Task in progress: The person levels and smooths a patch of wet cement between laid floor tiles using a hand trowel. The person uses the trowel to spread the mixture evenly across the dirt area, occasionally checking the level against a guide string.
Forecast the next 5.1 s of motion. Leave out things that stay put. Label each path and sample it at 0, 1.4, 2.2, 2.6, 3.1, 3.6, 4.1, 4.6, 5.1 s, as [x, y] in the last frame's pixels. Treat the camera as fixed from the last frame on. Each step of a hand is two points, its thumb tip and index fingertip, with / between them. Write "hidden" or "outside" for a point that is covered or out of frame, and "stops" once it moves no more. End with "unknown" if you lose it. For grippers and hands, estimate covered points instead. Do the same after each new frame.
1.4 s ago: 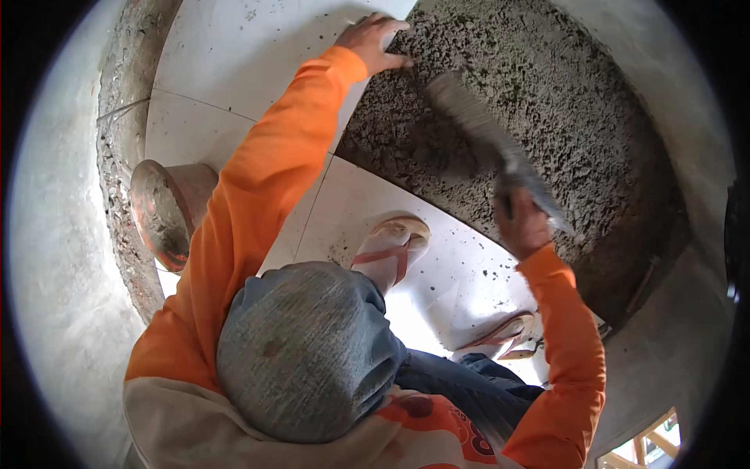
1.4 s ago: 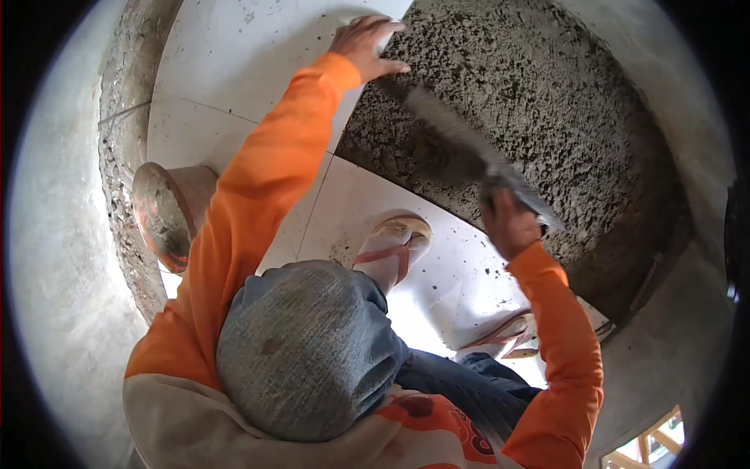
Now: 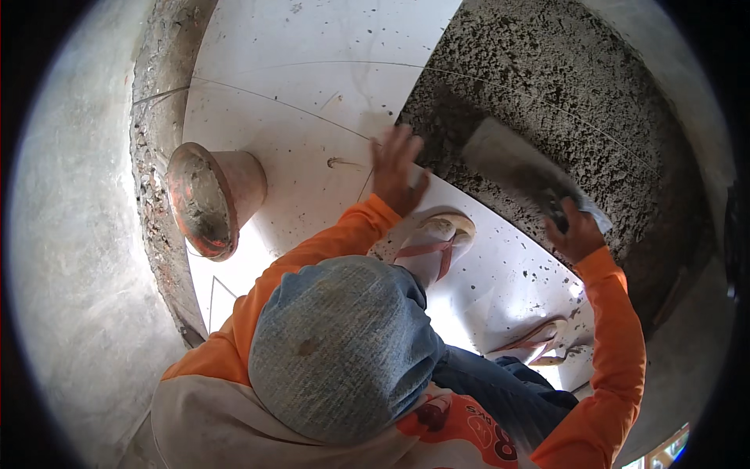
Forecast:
rectangular steel finishing trowel: [536, 179] [583, 215] [583, 214] [620, 234] [626, 237] [646, 224] [619, 187] [602, 169] [617, 152]
left hand: [422, 165]/[407, 133] [356, 117]/[346, 95] [552, 233]/[563, 211] [469, 219]/[467, 198] [412, 419]/[411, 404] [443, 331]/[436, 317] [506, 330]/[504, 299] [510, 331]/[513, 299] [511, 334]/[514, 304]
right hand: [547, 222]/[562, 199] [573, 221]/[588, 231] [586, 243]/[591, 245] [619, 246]/[622, 248] [633, 248]/[633, 247] [643, 236]/[641, 236] [624, 208]/[624, 199] [610, 192]/[611, 180] [628, 179]/[629, 174]

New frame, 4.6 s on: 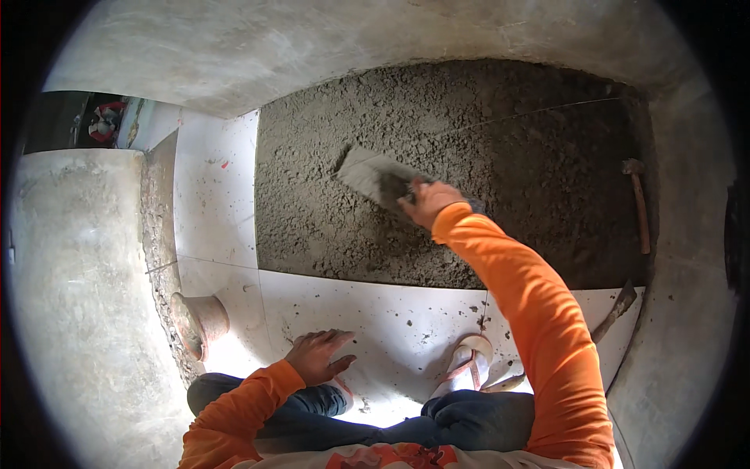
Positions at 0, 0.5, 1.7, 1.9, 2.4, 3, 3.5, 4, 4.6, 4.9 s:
rectangular steel finishing trowel: [393, 185] [398, 159] [499, 133] [465, 135] [530, 126] [437, 125] [342, 142] [315, 144] [283, 158] [324, 223]
right hand: [407, 196]/[426, 182] [422, 168]/[444, 159] [492, 134]/[507, 138] [481, 138]/[499, 139] [526, 122]/[540, 131] [428, 118]/[457, 126] [334, 136]/[358, 137] [303, 150]/[330, 137] [281, 171]/[291, 167] [319, 248]/[330, 232]

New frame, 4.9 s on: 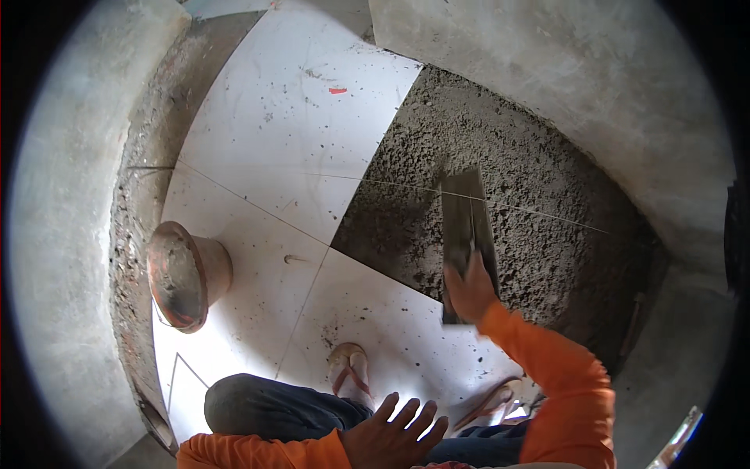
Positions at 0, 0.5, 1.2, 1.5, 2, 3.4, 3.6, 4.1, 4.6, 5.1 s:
rectangular steel finishing trowel: [468, 244] [428, 145] [548, 189] [596, 230] [597, 235] [430, 166] [422, 194] [461, 243] [429, 190] [402, 239]
left hand: [429, 453]/[442, 421] [429, 460]/[443, 429] [470, 458]/[477, 426] [468, 457]/[481, 430] [457, 456]/[473, 425] [455, 440]/[463, 408] [459, 452]/[472, 422] [335, 189]/[339, 168] [335, 163]/[328, 150] [339, 210]/[325, 192]
right hand: [453, 268]/[465, 254] [439, 142]/[444, 157] [562, 182]/[573, 189] [604, 228]/[614, 232] [608, 239]/[608, 240] [449, 179]/[468, 170] [438, 206]/[459, 194] [482, 260]/[501, 242] [448, 201]/[473, 186] [417, 254]/[437, 242]

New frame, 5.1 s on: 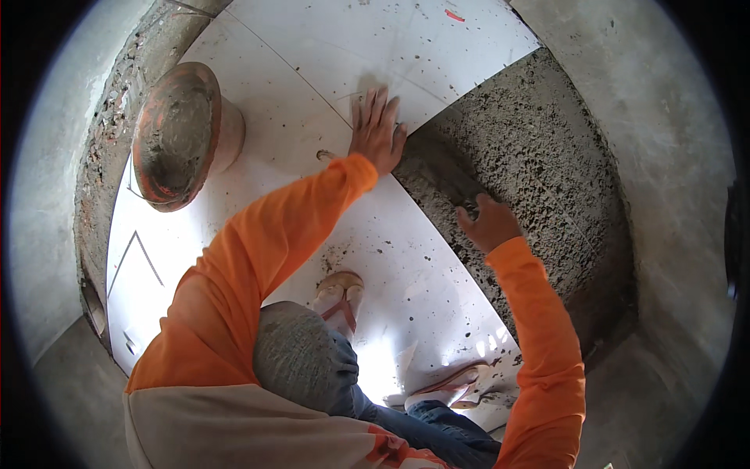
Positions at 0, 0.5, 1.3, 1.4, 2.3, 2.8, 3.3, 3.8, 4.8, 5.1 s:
rectangular steel finishing trowel: [455, 185] [525, 211] [548, 117] [530, 119] [457, 136] [500, 198] [541, 254] [615, 245] [545, 271] [556, 297]
left hand: [406, 126]/[401, 100] [449, 222]/[443, 189] [407, 93]/[415, 78] [412, 95]/[419, 83] [415, 187]/[417, 164] [454, 259]/[458, 235] [503, 321]/[511, 298] [466, 314]/[476, 295] [497, 317]/[513, 296] [510, 347]/[524, 323]
right hand: [466, 208]/[485, 205] [536, 244]/[553, 225] [558, 139]/[582, 138] [547, 136]/[569, 133] [461, 124]/[476, 111] [505, 193]/[519, 187] [542, 255]/[550, 249] [624, 263]/[631, 258] [542, 270]/[552, 264] [552, 298]/[560, 296]

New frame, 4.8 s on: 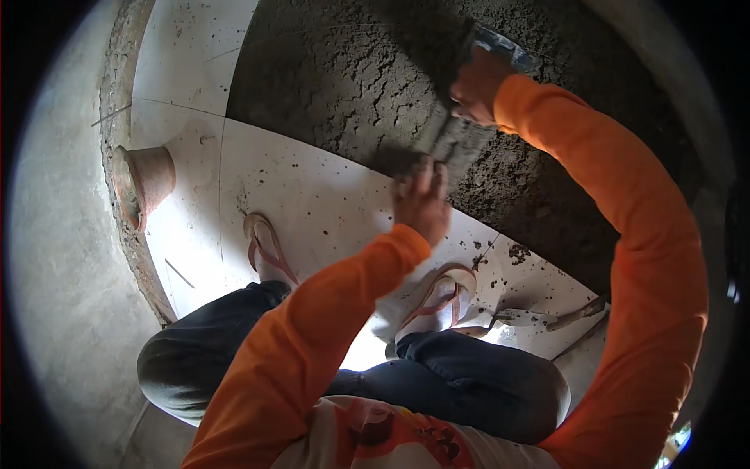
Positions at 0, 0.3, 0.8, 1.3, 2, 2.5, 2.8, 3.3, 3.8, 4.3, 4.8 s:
rectangular steel finishing trowel: [469, 111] [531, 143] [597, 217] [575, 211] [571, 177] [653, 243] [635, 221] [650, 245] [622, 190] [622, 201] [602, 164]
left hand: [442, 201]/[443, 164] [497, 239]/[495, 198] [551, 272]/[560, 239] [387, 244]/[365, 217] [514, 305]/[544, 290] [308, 281]/[308, 267] [271, 313]/[270, 276] [276, 320]/[273, 281] [289, 320]/[285, 277] [290, 327]/[290, 280] [291, 317]/[294, 268]
right hand: [458, 112]/[477, 98] [519, 148]/[536, 140] [594, 212]/[606, 205] [555, 235]/[569, 225] [544, 191]/[565, 184] [632, 221]/[628, 231] [607, 203]/[616, 220] [625, 221]/[628, 237] [603, 163]/[606, 178] [609, 161]/[600, 177] [572, 158]/[581, 166]

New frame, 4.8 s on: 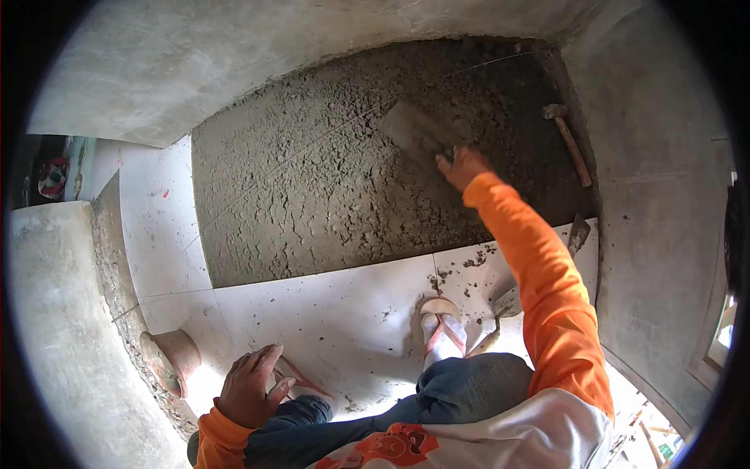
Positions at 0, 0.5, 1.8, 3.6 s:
rectangular steel finishing trowel: [429, 143] [424, 125] [387, 122] [548, 167]
left hand: [290, 384]/[277, 348] [292, 387]/[280, 354] [302, 383]/[292, 349] [283, 458]/[279, 443]
right hand: [442, 157]/[460, 155] [421, 124]/[439, 133] [405, 120]/[424, 129] [496, 443]/[492, 453]

